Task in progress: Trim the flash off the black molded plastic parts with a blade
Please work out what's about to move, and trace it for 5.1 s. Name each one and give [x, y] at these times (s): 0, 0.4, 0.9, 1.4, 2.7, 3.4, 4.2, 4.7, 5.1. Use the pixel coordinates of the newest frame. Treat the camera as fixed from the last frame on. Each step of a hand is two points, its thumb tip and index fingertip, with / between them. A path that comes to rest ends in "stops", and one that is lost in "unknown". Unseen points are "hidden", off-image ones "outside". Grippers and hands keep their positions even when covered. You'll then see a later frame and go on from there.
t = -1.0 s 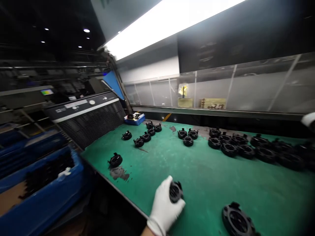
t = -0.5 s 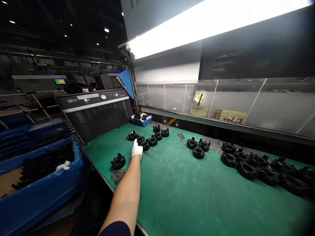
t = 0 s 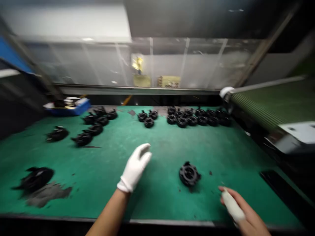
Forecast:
black round molded plastic part: [189, 174] [190, 175] [195, 190] [187, 187] [188, 191] [182, 193] [187, 198] stops
slim metal trimming blade: [224, 187] [219, 189] [216, 193] [223, 185] [204, 181] [199, 195] [203, 195] [201, 202] [201, 202]
left hand: [150, 156]/[146, 146] [205, 188]/[192, 161] [211, 199]/[197, 173] [184, 193]/[191, 174] [198, 201]/[176, 168] [195, 203]/[180, 173] [206, 219]/[187, 179] [208, 214]/[188, 180] [209, 215]/[188, 181]
right hand: [230, 201]/[218, 189] [231, 202]/[219, 193] [243, 202]/[227, 188] [240, 198]/[226, 188] [217, 188]/[207, 183] [215, 203]/[201, 192] [224, 210]/[207, 195] [224, 215]/[206, 199] [225, 216]/[207, 199]

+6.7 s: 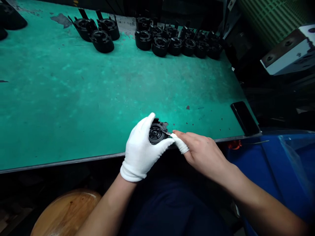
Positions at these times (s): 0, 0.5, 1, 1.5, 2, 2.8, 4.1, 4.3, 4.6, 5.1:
slim metal trimming blade: [168, 134] [167, 131] [161, 132] [161, 131] [167, 124] [163, 130] [168, 136] [166, 131] [164, 134] [167, 117]
left hand: [172, 140]/[154, 115] [169, 143]/[160, 114] [170, 140]/[150, 110] [171, 139]/[150, 111] [171, 138]/[149, 111] [172, 139]/[150, 111] [171, 138]/[151, 111] [171, 138]/[151, 111] [170, 139]/[151, 111] [171, 150]/[141, 125]
right hand: [185, 144]/[174, 133] [178, 136]/[169, 132] [176, 135]/[166, 130] [179, 135]/[168, 130] [181, 132]/[173, 131] [182, 136]/[173, 136] [186, 135]/[178, 137] [187, 137]/[175, 136] [183, 141]/[173, 142] [180, 126]/[166, 116]

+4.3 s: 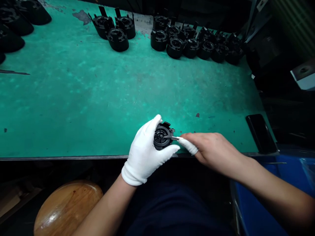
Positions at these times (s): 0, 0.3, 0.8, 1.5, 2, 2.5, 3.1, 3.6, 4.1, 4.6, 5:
black round molded plastic part: [162, 136] [163, 137] [165, 135] [165, 140] [169, 137] [169, 138] [168, 140] [169, 138] [171, 138] [167, 139] [166, 135]
slim metal trimming blade: [173, 138] [170, 141] [176, 125] [171, 132] [179, 134] [180, 142] [175, 137] [176, 131] [182, 142] [182, 140] [176, 141]
left hand: [177, 148]/[160, 117] [177, 148]/[160, 117] [176, 161]/[148, 131] [175, 154]/[159, 136] [179, 150]/[162, 118] [180, 149]/[164, 124] [182, 149]/[165, 128] [180, 146]/[165, 129] [185, 146]/[168, 131] [177, 152]/[169, 123] [171, 151]/[172, 120]
right hand: [194, 148]/[182, 144] [190, 152]/[179, 151] [189, 136]/[175, 123] [184, 142]/[173, 132] [199, 145]/[185, 134] [196, 155]/[182, 144] [194, 145]/[182, 135] [194, 139]/[182, 130] [199, 151]/[188, 140] [196, 146]/[186, 139] [191, 143]/[182, 139]

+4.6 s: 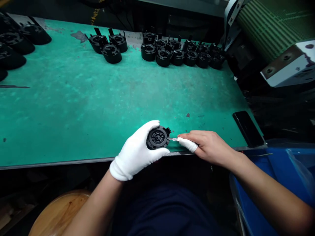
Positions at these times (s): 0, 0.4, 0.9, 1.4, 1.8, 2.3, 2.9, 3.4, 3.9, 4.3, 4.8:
black round molded plastic part: [158, 138] [157, 134] [157, 135] [159, 140] [159, 140] [160, 140] [160, 140] [160, 140] [147, 138] stops
slim metal trimming blade: [173, 139] [168, 140] [169, 134] [174, 145] [173, 147] [171, 147] [169, 145] [169, 146] [179, 134] [162, 139] [160, 136]
left hand: [168, 150]/[160, 123] [162, 149]/[162, 120] [165, 147]/[161, 122] [173, 149]/[156, 128] [172, 150]/[156, 129] [173, 149]/[157, 128] [173, 150]/[157, 128] [173, 150]/[158, 127] [144, 137]/[138, 115] [158, 145]/[143, 120] [157, 144]/[142, 122]
right hand: [186, 142]/[178, 138] [181, 140]/[174, 138] [183, 138]/[175, 133] [192, 155]/[176, 143] [192, 159]/[173, 145] [191, 157]/[173, 145] [187, 154]/[171, 146] [185, 153]/[171, 152] [191, 143]/[179, 138] [175, 142]/[166, 137] [176, 138]/[165, 132]

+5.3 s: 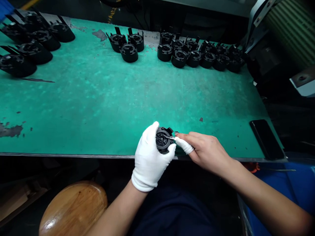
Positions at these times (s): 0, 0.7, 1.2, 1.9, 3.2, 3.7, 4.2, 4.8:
black round molded plastic part: [164, 140] [165, 140] [163, 142] [161, 143] [154, 141] [153, 141] [153, 144] [142, 132]
slim metal trimming blade: [171, 138] [172, 137] [176, 135] [173, 145] [163, 158] [160, 166] [193, 161] [169, 133]
left hand: [170, 143]/[157, 124] [172, 142]/[158, 125] [170, 146]/[158, 125] [166, 150]/[165, 124] [167, 148]/[148, 128] [167, 149]/[144, 129] [167, 147]/[146, 131] [153, 139]/[129, 116]
right hand: [185, 144]/[175, 136] [185, 143]/[176, 135] [188, 145]/[178, 138] [190, 154]/[175, 149] [172, 167]/[165, 170] [163, 176]/[159, 183] [193, 167]/[186, 182] [179, 139]/[171, 136]

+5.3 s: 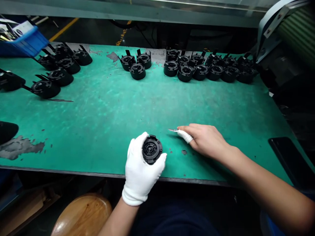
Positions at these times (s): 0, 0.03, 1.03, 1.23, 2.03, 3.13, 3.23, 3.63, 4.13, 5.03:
black round molded plastic part: [152, 149] [152, 150] [163, 183] [169, 188] [168, 180] [176, 200] [192, 207] [162, 200] [160, 182] [158, 184]
slim metal trimming blade: [174, 130] [174, 132] [187, 179] [194, 193] [177, 179] hidden hidden [184, 182] [171, 180] [171, 179]
left hand: [163, 153]/[147, 134] [163, 154]/[147, 134] [153, 163]/[161, 147] [157, 196]/[165, 166] [161, 177]/[165, 172] [181, 227]/[169, 185] outside/[162, 191] [169, 196]/[163, 176] [166, 185]/[163, 169] [167, 186]/[168, 181]
right hand: [186, 138]/[177, 132] [186, 137]/[177, 131] [174, 204]/[168, 168] [177, 206]/[174, 176] [185, 185]/[181, 200] [188, 202]/[183, 184] [192, 198]/[185, 186] [189, 188]/[174, 186] [178, 187]/[167, 194] [178, 184]/[171, 196]

